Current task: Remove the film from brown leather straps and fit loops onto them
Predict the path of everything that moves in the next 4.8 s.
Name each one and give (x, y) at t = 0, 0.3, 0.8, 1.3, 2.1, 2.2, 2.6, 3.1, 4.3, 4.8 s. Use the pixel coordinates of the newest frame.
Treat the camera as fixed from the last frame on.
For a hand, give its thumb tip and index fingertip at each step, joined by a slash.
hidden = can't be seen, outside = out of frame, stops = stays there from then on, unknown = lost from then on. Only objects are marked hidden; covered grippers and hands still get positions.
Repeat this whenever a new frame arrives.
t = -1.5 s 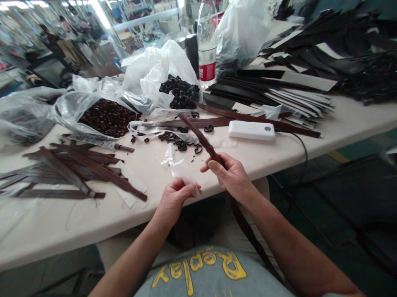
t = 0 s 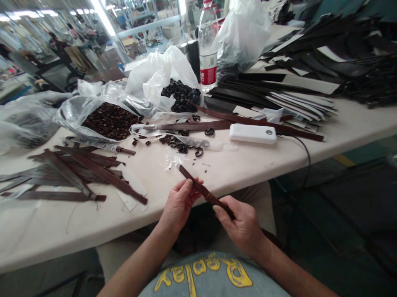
brown leather strap with loops: (220, 206) (223, 206) (242, 182) (239, 190) (240, 203) (241, 206) (241, 202) (226, 192) (236, 245) (246, 248)
translucent plastic film sleeve: (175, 167) (188, 158) (225, 202) (238, 211) (258, 235) (256, 245) (241, 224) (220, 218) (176, 202) (181, 202)
left hand: (192, 179)/(195, 181) (177, 174)/(186, 174) (185, 198)/(178, 172) (197, 220)/(201, 204) (206, 221)/(210, 220) (206, 220)/(211, 218) (216, 230)/(216, 204) (210, 239)/(210, 235) (169, 191)/(174, 193) (173, 191)/(175, 193)
right hand: (216, 205)/(218, 211) (217, 205)/(218, 210) (241, 186)/(239, 191) (242, 193)/(239, 194) (243, 206)/(244, 206) (242, 206)/(246, 209) (233, 212)/(240, 217) (220, 210)/(226, 207) (243, 256)/(245, 260) (250, 258)/(251, 258)

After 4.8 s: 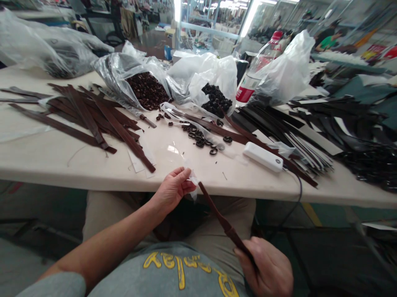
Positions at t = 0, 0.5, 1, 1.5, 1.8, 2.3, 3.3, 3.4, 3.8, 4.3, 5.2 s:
brown leather strap with loops: (236, 239) (236, 234) (227, 227) (218, 213) (222, 210) (218, 211) (215, 201) (213, 201) (209, 200) (209, 202) (206, 192)
translucent plastic film sleeve: (193, 181) (198, 182) (203, 185) (205, 184) (211, 185) (207, 164) (206, 166) (204, 167) (198, 171) stops
left hand: (192, 169)/(188, 173) (195, 174)/(192, 175) (202, 183)/(201, 179) (208, 192)/(211, 190) (214, 200)/(217, 197) (211, 189)/(212, 189) (217, 201)/(219, 198) (213, 195)/(216, 188) (209, 190)/(213, 185) (205, 189)/(209, 188) (211, 194)/(213, 188)
right hand: (237, 248)/(237, 248) (235, 240)/(234, 244) (228, 230)/(228, 244) (218, 218)/(218, 228) (218, 212)/(216, 220) (221, 220)/(217, 230) (218, 211)/(215, 220) (215, 213)/(213, 221) (213, 212)/(211, 219) (211, 212)/(207, 215) (210, 202)/(206, 212)

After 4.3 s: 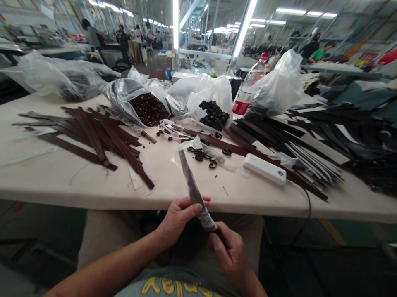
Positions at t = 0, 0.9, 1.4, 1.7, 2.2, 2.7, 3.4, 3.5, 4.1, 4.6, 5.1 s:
brown leather strap with loops: (208, 221) (205, 210) (206, 211) (206, 209) (205, 212) (205, 213) (200, 217) (200, 217) (200, 217) (204, 215) (203, 215)
translucent plastic film sleeve: (193, 188) (194, 189) (200, 190) (200, 191) (201, 196) (204, 203) (196, 205) (197, 207) (199, 214) (204, 215) (204, 219)
left hand: (203, 206)/(208, 204) (209, 212)/(212, 205) (204, 202)/(208, 198) (207, 209)/(211, 206) (203, 202)/(208, 200) (205, 204)/(209, 197) (198, 197)/(204, 194) (198, 197)/(205, 199) (201, 207)/(208, 209) (205, 215)/(214, 209) (205, 215)/(213, 219)
right hand: (211, 232)/(207, 235) (209, 220)/(206, 232) (208, 222)/(205, 232) (209, 222)/(207, 234) (207, 224)/(205, 234) (207, 225)/(204, 235) (204, 230)/(202, 241) (204, 230)/(202, 241) (202, 231)/(198, 230) (202, 230)/(201, 245) (202, 230)/(200, 243)

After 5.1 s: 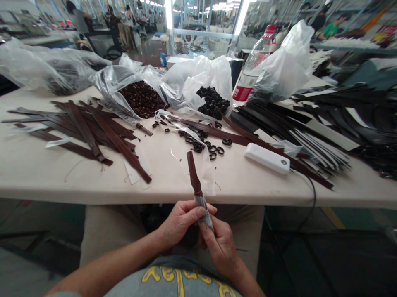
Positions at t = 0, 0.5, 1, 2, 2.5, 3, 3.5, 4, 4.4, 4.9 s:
brown leather strap with loops: (202, 208) (202, 208) (201, 208) (209, 222) (228, 218) (246, 213) (223, 235) (225, 232) (198, 220) (201, 216)
translucent plastic film sleeve: (203, 212) (203, 210) (202, 210) (183, 193) (188, 194) (187, 194) (197, 210) (198, 208) (196, 201) (192, 197)
left hand: (204, 208)/(212, 212) (207, 215)/(211, 197) (204, 209)/(208, 194) (178, 179)/(176, 171) (180, 183)/(179, 175) (179, 183)/(177, 175) (191, 194)/(192, 187) (191, 193)/(192, 186) (191, 189)/(195, 187) (185, 187)/(190, 186)
right hand: (201, 223)/(200, 235) (202, 222)/(202, 240) (200, 222)/(199, 233) (229, 240)/(213, 237) (248, 228)/(235, 227) (241, 212)/(234, 213) (246, 207)/(233, 210) (247, 203)/(239, 208) (200, 224)/(204, 241) (203, 222)/(196, 224)

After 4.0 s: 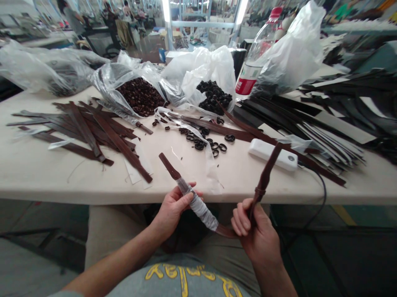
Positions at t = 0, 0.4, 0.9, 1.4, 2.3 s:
brown leather strap with loops: (228, 233) (200, 220) (204, 216) (201, 214) (217, 234)
translucent plastic film sleeve: (200, 207) (197, 201) (194, 196) (192, 194) (189, 202)
left hand: (192, 192)/(194, 185) (192, 189)/(197, 186) (186, 186)/(191, 185) (182, 182)/(187, 181) (178, 180)/(183, 180)
right hand: (251, 202)/(243, 208) (203, 224)/(207, 242) (205, 221)/(198, 223) (206, 219)/(207, 234) (236, 207)/(227, 215)

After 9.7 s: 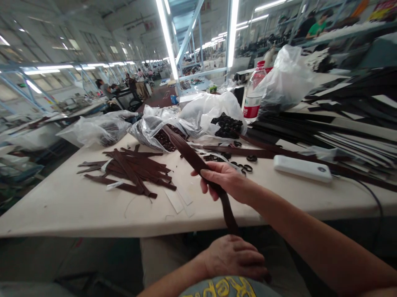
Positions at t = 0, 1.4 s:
plain brown leather strap: (208, 176) (243, 233)
left hand: (257, 274)/(261, 269) (221, 217)/(220, 199)
right hand: (199, 171)/(194, 175) (252, 233)/(254, 246)

